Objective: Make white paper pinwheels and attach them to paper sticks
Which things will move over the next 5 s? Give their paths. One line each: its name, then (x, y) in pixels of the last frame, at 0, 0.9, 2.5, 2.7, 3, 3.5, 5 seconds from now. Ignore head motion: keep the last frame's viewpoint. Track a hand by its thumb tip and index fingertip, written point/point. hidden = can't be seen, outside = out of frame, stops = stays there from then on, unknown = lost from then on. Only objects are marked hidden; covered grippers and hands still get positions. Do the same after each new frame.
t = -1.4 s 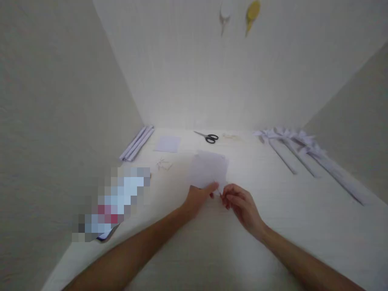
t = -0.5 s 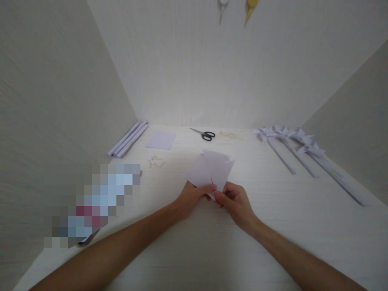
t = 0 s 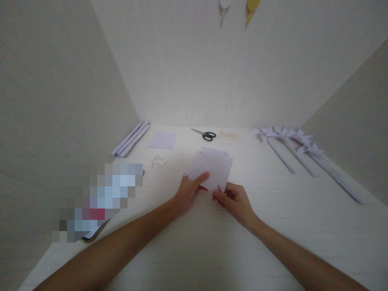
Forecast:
left hand: (208, 172)/(209, 175) (218, 181)/(216, 184) (214, 178)/(210, 178) (213, 178)/(210, 176) (216, 180)/(212, 178) (215, 178)/(211, 179) (216, 179)/(211, 186)
right hand: (213, 190)/(215, 199) (219, 180)/(218, 194) (217, 184)/(213, 198) (213, 187)/(213, 197) (210, 191)/(213, 198) (217, 181)/(214, 198) (212, 189)/(213, 198)

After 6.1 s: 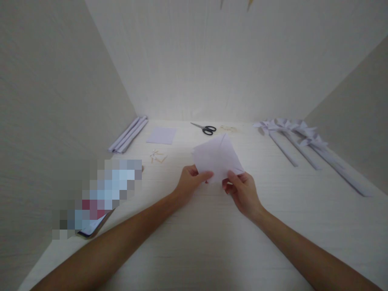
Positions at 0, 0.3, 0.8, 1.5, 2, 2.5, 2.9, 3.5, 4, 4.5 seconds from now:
white paper square with slit corners (pinwheel head): (217, 158) (216, 168) (208, 162) (206, 160) (210, 162) (212, 163) (213, 164) (213, 161) (208, 163) (203, 161)
left hand: (214, 174)/(211, 179) (219, 180)/(216, 169) (214, 171)/(211, 169) (211, 170)/(208, 164) (214, 172)/(211, 164) (215, 174)/(212, 164) (216, 175)/(213, 166) (210, 170)/(210, 169) (215, 173)/(214, 177) (210, 169)/(207, 164)
right hand: (230, 171)/(227, 178) (226, 172)/(227, 183) (211, 186)/(210, 193) (212, 190)/(211, 193) (209, 187)/(215, 193) (210, 187)/(216, 192) (210, 186)/(214, 195) (228, 169)/(230, 176) (217, 175)/(219, 188) (211, 186)/(215, 189)

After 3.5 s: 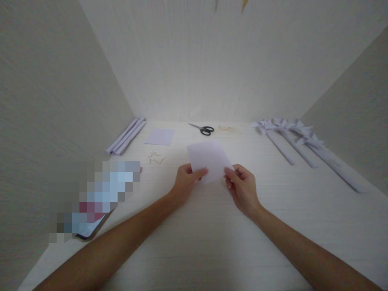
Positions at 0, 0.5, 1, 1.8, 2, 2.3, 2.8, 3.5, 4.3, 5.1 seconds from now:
white paper square with slit corners (pinwheel head): (210, 161) (206, 163) (201, 161) (204, 162) (205, 162) (206, 162) (202, 161) (206, 163) (210, 167) (212, 167)
left hand: (208, 170)/(207, 169) (213, 172)/(212, 177) (207, 168)/(204, 164) (210, 170)/(208, 168) (210, 171)/(208, 168) (211, 172)/(209, 168) (208, 168)/(205, 161) (204, 166)/(202, 166) (211, 171)/(207, 173) (212, 171)/(210, 172)
right hand: (225, 168)/(228, 175) (215, 175)/(217, 188) (209, 186)/(213, 189) (209, 183)/(211, 190) (210, 184)/(212, 192) (210, 184)/(214, 193) (222, 176)/(225, 165) (214, 181)/(213, 181) (216, 174)/(217, 175) (216, 173)/(217, 175)

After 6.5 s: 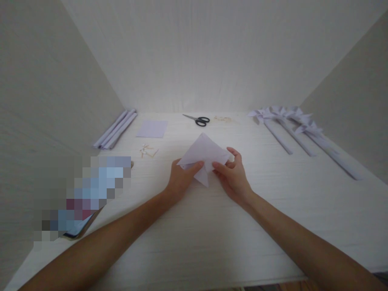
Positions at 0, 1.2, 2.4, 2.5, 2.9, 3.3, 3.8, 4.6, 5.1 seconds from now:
white paper square with slit corners (pinwheel head): (204, 156) (208, 160) (217, 155) (216, 155) (215, 156) (214, 157) (215, 160) (213, 162) (212, 162)
left hand: (204, 161)/(200, 161) (207, 165)/(203, 165) (199, 160)/(201, 157) (202, 162)/(205, 158) (209, 168)/(209, 158) (210, 169)/(206, 169) (209, 170)/(205, 171) (210, 166)/(205, 170) (207, 164)/(205, 162)
right hand: (214, 163)/(228, 151) (211, 166)/(210, 161) (219, 157)/(223, 155) (218, 158)/(222, 156) (216, 160)/(216, 158) (213, 163)/(213, 161) (212, 165)/(211, 160) stops

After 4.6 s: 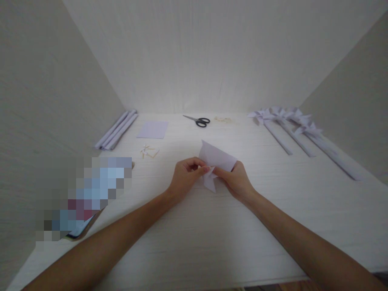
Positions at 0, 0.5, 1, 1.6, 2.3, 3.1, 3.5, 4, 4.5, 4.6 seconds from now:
left hand: (211, 167)/(206, 171) (208, 165)/(205, 163) (209, 167)/(207, 164) (208, 166)/(205, 163) (207, 167)/(207, 165) (208, 167)/(207, 165) (208, 167)/(207, 165) (193, 156)/(197, 152) (194, 154)/(196, 151) (199, 158)/(196, 156)
right hand: (212, 168)/(210, 161) (212, 167)/(211, 160) (212, 166)/(211, 162) (212, 167)/(210, 161) (211, 168)/(210, 162) (211, 168)/(209, 163) (211, 168)/(209, 163) (219, 170)/(216, 161) (218, 175)/(214, 165) (216, 175)/(213, 165)

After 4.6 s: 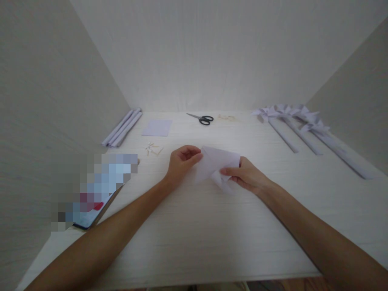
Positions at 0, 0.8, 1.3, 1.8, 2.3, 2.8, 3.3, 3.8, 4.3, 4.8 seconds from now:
white paper square with slit corners (pinwheel head): (216, 166) (220, 166) (221, 167) (221, 169) (220, 170) (221, 169) (220, 169) (220, 168) (224, 159) (221, 159)
left hand: (203, 155)/(200, 153) (210, 171)/(216, 169) (210, 174)/(215, 168) (212, 177)/(215, 172) (212, 178)/(215, 173) (213, 177)/(217, 175) (213, 177)/(216, 176) (211, 176)/(215, 176) (201, 156)/(203, 151) (216, 166)/(215, 166)
right hand: (220, 172)/(216, 162) (219, 170)/(217, 163) (219, 172)/(216, 164) (220, 174)/(217, 166) (219, 174)/(217, 168) (219, 174)/(217, 168) (219, 173)/(217, 169) (219, 172)/(215, 166) (220, 161)/(218, 159) (217, 164)/(217, 167)

